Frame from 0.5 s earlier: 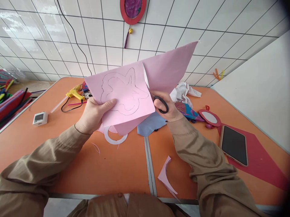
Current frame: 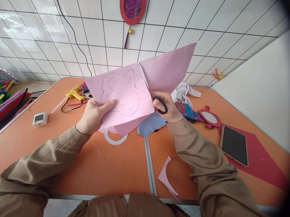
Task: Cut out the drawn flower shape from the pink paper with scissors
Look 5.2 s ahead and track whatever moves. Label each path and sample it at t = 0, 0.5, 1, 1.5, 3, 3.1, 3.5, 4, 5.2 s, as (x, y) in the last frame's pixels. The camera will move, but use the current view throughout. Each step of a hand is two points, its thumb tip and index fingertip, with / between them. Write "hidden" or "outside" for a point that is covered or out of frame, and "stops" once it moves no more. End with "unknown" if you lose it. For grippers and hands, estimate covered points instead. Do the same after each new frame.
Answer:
pink paper with flower drawing: (122, 95) (122, 94) (122, 94) (121, 94) (131, 105) (129, 105) (128, 102) (104, 71) (97, 61)
large plain pink sheet: (166, 74) (166, 74) (162, 72) (161, 71) (118, 119) stops
curved pink paper scrap: (163, 177) (163, 177) (163, 177) (163, 177) (163, 177) (163, 177) (163, 177) (152, 175) (87, 143)
left hand: (119, 100)/(118, 96) (118, 100)/(117, 95) (117, 98)/(116, 94) (117, 98)/(116, 94) (124, 109)/(126, 101) (124, 109)/(125, 104) (125, 107)/(124, 101) (100, 84)/(97, 68) (92, 77)/(77, 49)

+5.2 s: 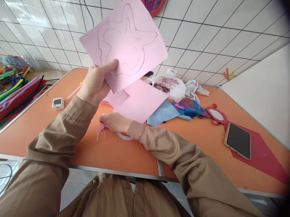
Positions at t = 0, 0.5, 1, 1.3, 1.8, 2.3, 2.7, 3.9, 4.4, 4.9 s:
pink paper with flower drawing: (124, 46) (125, 46) (126, 46) (122, 43) (123, 44) (123, 44) (141, 71) (156, 101) (156, 101) (151, 89)
curved pink paper scrap: (101, 127) (105, 112) (112, 107) (105, 114) (107, 105) (150, 124) (158, 118) (171, 126) stops
left hand: (119, 60)/(107, 33) (124, 56)/(114, 39) (126, 59)/(116, 39) (119, 57)/(114, 38) (115, 60)/(108, 39) (116, 60)/(116, 46) (133, 79)/(132, 63) (150, 102)/(150, 98) (149, 102)/(150, 98) (145, 93)/(145, 86)
right hand: (106, 125)/(104, 126) (104, 114)/(108, 117) (109, 107)/(109, 108) (108, 114)/(113, 117) (110, 108)/(109, 113) (153, 123)/(151, 124) (154, 115)/(153, 120) unknown

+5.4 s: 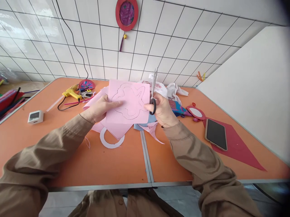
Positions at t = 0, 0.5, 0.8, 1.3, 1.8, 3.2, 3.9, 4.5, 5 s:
pink paper with flower drawing: (130, 102) (134, 98) (136, 101) (132, 98) (130, 102) (112, 81) stops
black-handled scissors: (153, 96) (162, 90) (164, 90) (161, 94) (156, 95) (140, 106) (139, 108) stops
left hand: (124, 102)/(127, 96) (126, 108)/(124, 107) (125, 108)/(126, 108) (127, 108)/(130, 105) (122, 104)/(124, 102) (109, 88)/(109, 81) (110, 89)/(111, 83) stops
right hand: (143, 106)/(147, 98) (152, 95)/(155, 92) (151, 97)/(157, 92) (149, 101)/(154, 94) (146, 102)/(150, 96) (145, 115)/(134, 113) (142, 115)/(134, 115) stops

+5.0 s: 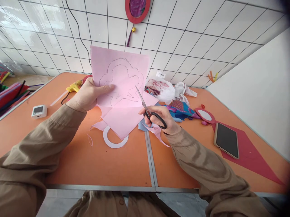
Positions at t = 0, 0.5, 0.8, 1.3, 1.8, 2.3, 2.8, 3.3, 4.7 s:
pink paper with flower drawing: (120, 78) (120, 79) (120, 79) (120, 79) (121, 79) (121, 79) (121, 80) (124, 103) (120, 111)
black-handled scissors: (146, 108) (145, 108) (145, 108) (145, 109) (145, 109) (145, 109) (145, 107) (145, 124) (142, 132)
left hand: (116, 86)/(117, 80) (117, 86)/(117, 80) (116, 86)/(115, 81) (116, 86)/(115, 81) (117, 86)/(115, 80) (117, 86)/(116, 80) (117, 87)/(117, 81) (121, 105)/(120, 99) (117, 116)/(116, 108)
right hand: (149, 117)/(141, 115) (148, 118)/(140, 116) (148, 118)/(141, 116) (145, 120)/(141, 117) (146, 120)/(141, 118) (147, 119)/(141, 117) (149, 118)/(141, 116) (154, 137)/(140, 130) (148, 149)/(140, 142)

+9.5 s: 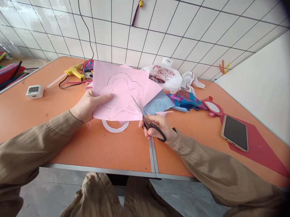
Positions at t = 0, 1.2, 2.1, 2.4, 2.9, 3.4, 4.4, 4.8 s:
left hand: (116, 95)/(116, 91) (115, 94)/(115, 91) (115, 94)/(115, 92) (115, 94)/(114, 91) (115, 94)/(115, 91) (115, 94)/(116, 92) (118, 97)/(118, 95) (119, 98)/(118, 96)

